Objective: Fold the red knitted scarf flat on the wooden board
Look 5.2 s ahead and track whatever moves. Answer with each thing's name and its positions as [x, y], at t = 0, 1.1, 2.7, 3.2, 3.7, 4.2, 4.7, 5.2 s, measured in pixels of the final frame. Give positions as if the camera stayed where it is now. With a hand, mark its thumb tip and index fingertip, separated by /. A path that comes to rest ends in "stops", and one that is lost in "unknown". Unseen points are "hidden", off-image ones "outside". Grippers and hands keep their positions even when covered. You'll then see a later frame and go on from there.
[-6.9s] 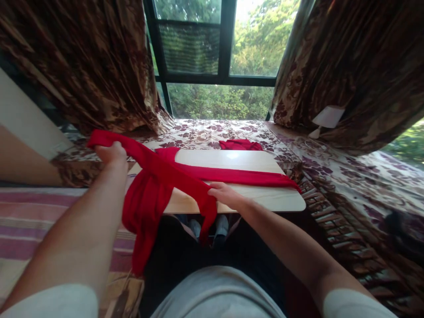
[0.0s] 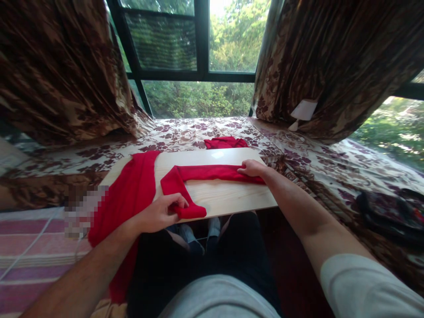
red knitted scarf: [199, 172] [199, 165] [189, 162] [196, 166] [199, 168] [204, 163] stops
left hand: [178, 217]/[183, 213] [191, 180]/[196, 172] [169, 175]/[170, 177] [192, 182]/[190, 170] [192, 184]/[193, 176] [191, 180]/[192, 174] [176, 168]/[179, 165] [186, 177]/[174, 167]
right hand: [237, 171]/[243, 170] [229, 159]/[230, 157] [185, 155]/[187, 156] unknown

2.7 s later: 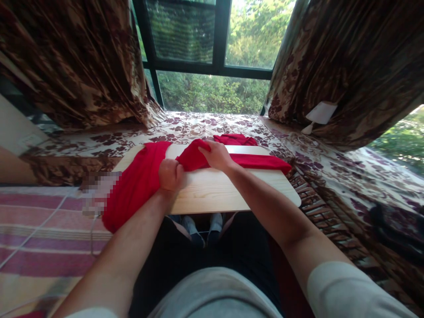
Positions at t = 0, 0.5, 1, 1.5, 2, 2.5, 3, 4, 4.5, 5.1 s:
red knitted scarf: [201, 155] [207, 161] [212, 162] [216, 158] [218, 157] [219, 157] [214, 157] stops
left hand: [181, 166]/[182, 168] [202, 175]/[201, 163] [202, 177]/[204, 170] [201, 174]/[202, 167] [188, 160]/[190, 157] [197, 170]/[186, 159] [194, 166]/[186, 164] [194, 155]/[192, 154] unknown

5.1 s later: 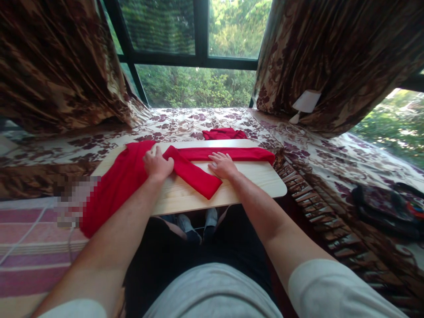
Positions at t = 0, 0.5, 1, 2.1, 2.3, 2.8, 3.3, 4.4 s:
left hand: [172, 158]/[160, 148] [186, 164]/[183, 153] [186, 167]/[183, 157] [186, 167]/[182, 157] unknown

